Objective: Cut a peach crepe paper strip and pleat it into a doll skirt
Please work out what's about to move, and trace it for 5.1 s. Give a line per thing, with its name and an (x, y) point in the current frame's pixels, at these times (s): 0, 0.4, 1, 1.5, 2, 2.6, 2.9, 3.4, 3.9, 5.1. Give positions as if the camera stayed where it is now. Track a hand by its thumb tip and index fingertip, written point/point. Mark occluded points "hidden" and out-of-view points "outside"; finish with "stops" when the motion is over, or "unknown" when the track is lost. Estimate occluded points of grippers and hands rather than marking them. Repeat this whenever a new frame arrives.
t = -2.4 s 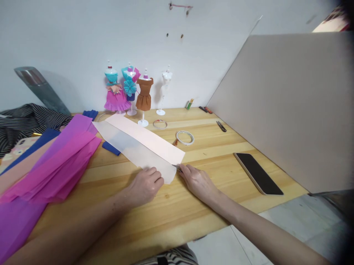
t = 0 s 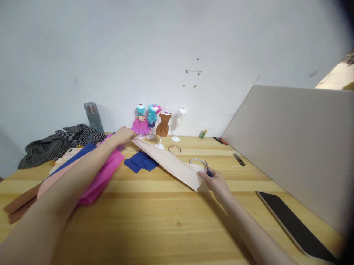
peach crepe paper strip: (168, 161) (161, 168) (135, 173) (139, 176) (134, 172) (133, 174) stops
small blue-handled snips: (209, 171) (202, 171) (196, 160) (197, 163) (197, 172) (197, 182) (196, 182) stops
left hand: (132, 138)/(132, 141) (114, 150)/(112, 156) (104, 165)/(102, 167) (158, 169)/(159, 160) (174, 169)/(168, 170) stops
right hand: (198, 172)/(203, 176) (192, 173)/(197, 177) (189, 166)/(193, 166) (189, 168)/(195, 170) unknown

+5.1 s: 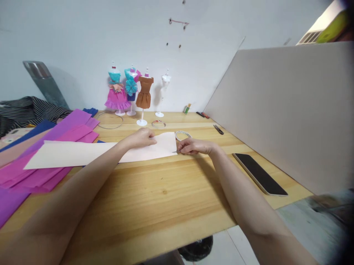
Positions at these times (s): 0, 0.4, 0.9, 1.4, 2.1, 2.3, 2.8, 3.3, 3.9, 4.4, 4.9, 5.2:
small blue-handled snips: (178, 151) (177, 151) (178, 152) (176, 152) (175, 151) (175, 151) (176, 152) (176, 151) (173, 151) (172, 151) (171, 152) (170, 153)
right hand: (181, 153)/(181, 153) (178, 154)/(180, 154) (179, 154)/(181, 155) (177, 154)/(180, 155) (176, 154)/(181, 154) (176, 154)/(181, 154) (178, 154)/(179, 151) (178, 153)/(180, 151) (173, 153)/(179, 151) (173, 153)/(179, 151) (172, 154)/(178, 151) (170, 155)/(174, 152)

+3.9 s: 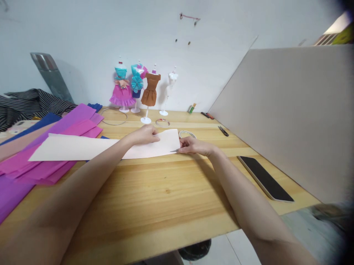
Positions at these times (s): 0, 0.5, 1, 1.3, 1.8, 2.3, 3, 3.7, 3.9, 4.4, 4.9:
peach crepe paper strip: (106, 146) (106, 145) (106, 146) (106, 146) (106, 145) (107, 145) (107, 145) (107, 145) (102, 144) (96, 144) (96, 143)
left hand: (157, 140)/(151, 138) (157, 140)/(151, 139) (158, 140)/(152, 138) (158, 140)/(152, 140) (157, 140)/(152, 139) (158, 141)/(154, 142) (158, 141)/(155, 142) (157, 141)/(154, 142) (155, 142)/(150, 142) (149, 139)/(147, 140) (149, 137)/(144, 139)
right hand: (177, 152)/(184, 150) (178, 153)/(184, 150) (177, 153)/(182, 151) (175, 154)/(178, 152) (175, 154)/(179, 152) (173, 155)/(175, 152) (173, 155)/(172, 152) (172, 155)/(173, 152) (173, 156)/(171, 150) (184, 156)/(186, 154) (175, 154)/(178, 152)

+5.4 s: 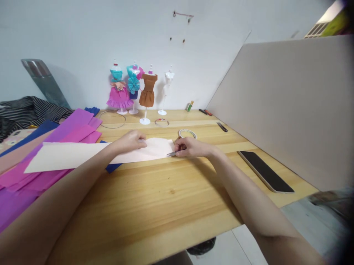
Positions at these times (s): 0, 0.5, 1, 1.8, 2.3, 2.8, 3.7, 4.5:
right hand: (175, 155)/(177, 155) (172, 156)/(173, 155) stops

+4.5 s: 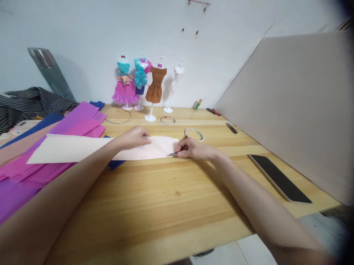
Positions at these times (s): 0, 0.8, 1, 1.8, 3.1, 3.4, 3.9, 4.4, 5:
peach crepe paper strip: (102, 143) (101, 143) (99, 142) (107, 157) (100, 151) (98, 152) (102, 148) stops
small blue-handled snips: (176, 154) (175, 155) (180, 150) (175, 133) (174, 132) (173, 136) (177, 140) (177, 143) (176, 144)
left hand: (149, 142)/(142, 142) (149, 142)/(143, 143) (148, 144)/(141, 143) (125, 143)/(123, 139) (147, 136)/(146, 141) (151, 137)/(149, 140) (153, 138)/(152, 140) (155, 143)/(159, 138) (154, 134)/(152, 140)
right hand: (176, 157)/(179, 156) (177, 156)/(179, 156) (182, 151)/(183, 152) (175, 137)/(175, 137) (176, 133)/(174, 138) (175, 137)/(173, 140) (179, 141)/(181, 144) (176, 146)/(176, 147) (176, 147)/(174, 147)

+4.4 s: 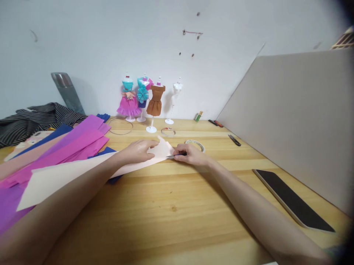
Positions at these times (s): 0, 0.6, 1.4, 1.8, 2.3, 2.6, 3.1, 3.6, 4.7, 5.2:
small blue-handled snips: (175, 155) (175, 156) (170, 156) (169, 157) stops
left hand: (153, 154)/(158, 150) (153, 146)/(151, 152) (152, 146)/(151, 150) (153, 147)/(151, 151) (153, 147)/(152, 151) (153, 147)/(151, 152) (153, 146)/(151, 151) (153, 146)/(151, 152) (148, 151)/(148, 153) (147, 152)/(147, 154)
right hand: (174, 158)/(175, 159) (175, 159)/(173, 159) (168, 158)/(166, 159) stops

